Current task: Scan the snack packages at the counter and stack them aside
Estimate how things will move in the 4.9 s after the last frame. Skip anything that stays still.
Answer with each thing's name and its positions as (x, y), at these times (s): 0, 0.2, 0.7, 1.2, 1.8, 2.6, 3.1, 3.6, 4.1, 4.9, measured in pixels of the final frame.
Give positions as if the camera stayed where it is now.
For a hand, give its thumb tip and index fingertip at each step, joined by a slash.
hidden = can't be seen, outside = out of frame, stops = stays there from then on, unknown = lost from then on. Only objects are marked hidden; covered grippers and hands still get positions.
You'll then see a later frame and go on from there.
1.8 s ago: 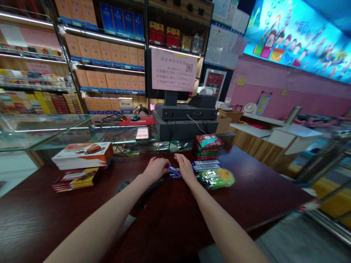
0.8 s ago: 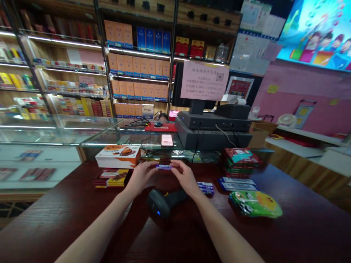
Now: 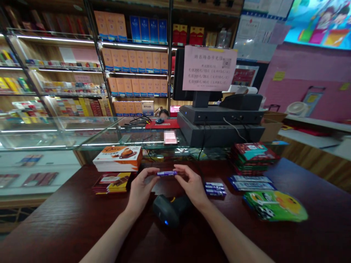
purple candy stick pack: (167, 173) (166, 174) (168, 174) (163, 169) (153, 165) (151, 164) (151, 165) (151, 165) (153, 166) (160, 172)
black handheld barcode scanner: (171, 210) (171, 210) (171, 210) (171, 210) (173, 208) (172, 193) (173, 190) (171, 205) (172, 212) (173, 213)
left hand: (158, 177)/(157, 172) (156, 177)/(157, 173) (158, 179)/(159, 173) (155, 175)/(154, 170) (145, 170)/(144, 166) (143, 169)/(143, 164) (143, 169)/(143, 165) (143, 169)/(143, 164) (144, 169)/(143, 165) (151, 173)/(152, 170)
right hand: (176, 176)/(174, 167) (175, 175)/(174, 168) (177, 175)/(175, 168) (178, 178)/(173, 167) (185, 219)/(171, 191) (180, 197)/(169, 180) (182, 195)/(173, 176) (183, 205)/(168, 189) (187, 215)/(169, 191) (172, 182)/(169, 168)

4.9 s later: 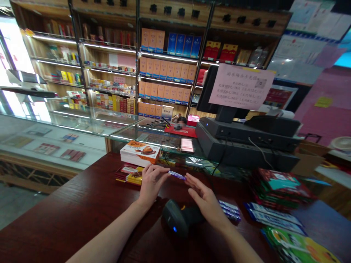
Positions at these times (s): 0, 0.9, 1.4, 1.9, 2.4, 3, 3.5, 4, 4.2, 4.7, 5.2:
purple candy stick pack: (177, 175) (155, 162) (129, 178) (125, 188) (127, 188) (126, 185) (127, 185) (130, 185) stops
left hand: (168, 173)/(168, 171) (148, 161)/(148, 157) (120, 176)/(121, 172) (116, 186)/(117, 185) (115, 188)/(117, 182) (114, 187)/(117, 181) (114, 184)/(118, 177) (134, 178)/(137, 173) (147, 176)/(150, 171) (184, 177)/(187, 173) (209, 190)/(211, 190)
right hand: (188, 188)/(185, 173) (157, 180)/(161, 160) (127, 202)/(135, 175) (125, 203)/(124, 186) (129, 204)/(130, 186) (126, 201)/(132, 180) (130, 196)/(134, 177) (151, 183)/(154, 166) (168, 181)/(169, 165) (210, 190)/(208, 175) (232, 200)/(228, 185)

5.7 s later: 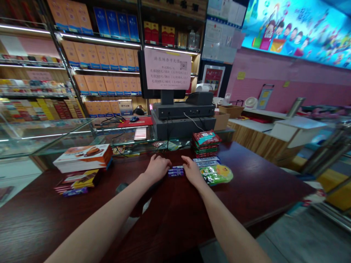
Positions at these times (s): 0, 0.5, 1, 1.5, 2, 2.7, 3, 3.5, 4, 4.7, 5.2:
purple candy stick pack: (177, 167) (178, 167) (174, 161) (155, 157) (140, 162) (137, 167) (136, 167) (132, 165) (117, 159) (113, 158) (115, 159)
black handheld barcode scanner: (134, 194) (134, 194) (134, 194) (134, 194) (134, 194) (134, 194) (134, 194) (134, 194) (135, 193) (130, 185) (131, 176)
left hand: (168, 167)/(171, 167) (170, 165)/(174, 165) (164, 160)/(169, 157) (142, 161)/(147, 154) (124, 167)/(130, 159) (125, 171)/(128, 164) (124, 172)/(128, 165) (122, 170)/(123, 165) (107, 165)/(106, 161) (104, 163)/(102, 159) (106, 164)/(105, 160)
right hand: (184, 164)/(180, 156) (184, 167)/(179, 159) (181, 165)/(175, 156) (162, 163)/(156, 153) (148, 164)/(143, 156) (141, 162)/(142, 155) (140, 163)/(141, 159) (138, 164)/(139, 158) (144, 197)/(133, 179) (141, 187)/(129, 175) (139, 181)/(131, 167)

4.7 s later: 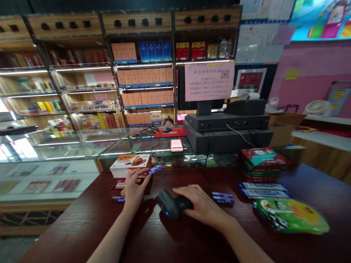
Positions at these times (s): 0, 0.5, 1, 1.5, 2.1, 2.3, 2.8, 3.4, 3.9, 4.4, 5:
purple candy stick pack: (155, 169) (157, 171) (157, 171) (157, 171) (159, 171) (162, 173) (165, 177) (161, 172) (141, 178) (121, 193) (121, 201)
black handheld barcode scanner: (175, 204) (175, 194) (176, 196) (174, 212) (177, 213) stops
left hand: (149, 175)/(147, 170) (151, 176)/(149, 171) (150, 176)/(149, 170) (150, 175)/(148, 171) (150, 176)/(150, 170) (153, 178)/(154, 172) (156, 181)/(157, 175) (151, 178)/(152, 169) (129, 182)/(133, 174) (109, 199)/(114, 188) (107, 208)/(113, 200)
right hand: (186, 209)/(173, 192) (185, 202)/(175, 183) (184, 202)/(175, 183) (185, 217)/(170, 197) (187, 218)/(173, 197) (181, 189)/(178, 176) (172, 179)/(170, 172) (166, 179)/(164, 170) (148, 184)/(146, 172) (127, 205)/(120, 195) (129, 215)/(124, 200)

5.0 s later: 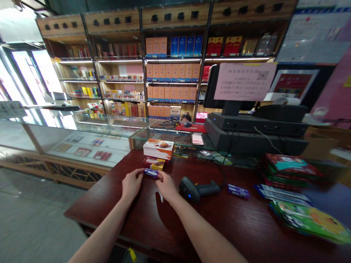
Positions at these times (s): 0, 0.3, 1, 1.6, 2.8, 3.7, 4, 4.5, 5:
purple candy stick pack: (238, 189) (238, 189) (238, 189) (238, 189) (238, 189) (239, 188) (240, 181) (223, 167) (203, 160)
left hand: (141, 173)/(144, 170) (141, 173)/(144, 170) (141, 172)/(143, 168) (168, 162)/(170, 159) (223, 178)/(226, 177) (229, 185)/(231, 185) (229, 178)/(231, 178) (216, 164)/(217, 163) (196, 159)/(197, 156)
right hand: (158, 182)/(154, 171) (157, 182)/(155, 169) (160, 178)/(158, 165) (186, 167)/(184, 155) (243, 180)/(237, 173) (250, 185)/(242, 179) (250, 182)/(243, 175) (229, 174)/(225, 166) (206, 171)/(204, 158)

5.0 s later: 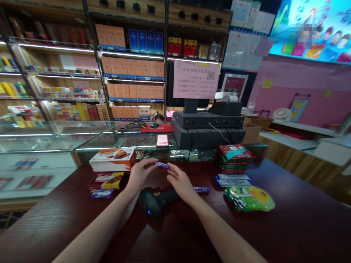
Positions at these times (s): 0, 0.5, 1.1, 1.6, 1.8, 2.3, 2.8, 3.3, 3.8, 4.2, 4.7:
purple candy stick pack: (163, 165) (154, 168) (152, 170) (149, 166) (146, 165) (144, 164) (144, 164) (144, 165) (145, 166) (145, 167) (149, 169)
black handheld barcode scanner: (157, 202) (157, 202) (157, 202) (157, 202) (158, 203) (157, 199) (159, 185) (158, 186) (156, 201) stops
left hand: (156, 166)/(158, 162) (147, 172)/(149, 168) (145, 173)/(147, 170) (140, 171)/(142, 168) (138, 170)/(140, 166) (135, 169)/(137, 165) (136, 169)/(137, 165) (136, 169)/(137, 165) (136, 169)/(137, 166) (136, 170)/(137, 166) (140, 171)/(141, 167)
right hand: (168, 177)/(166, 163) (161, 179)/(160, 165) (161, 182)/(159, 167) (163, 196)/(159, 176) (168, 210)/(159, 186) (166, 204)/(155, 185) (167, 191)/(160, 170) (167, 192)/(158, 172) (167, 205)/(154, 186) (167, 210)/(155, 185) (164, 185)/(162, 168)

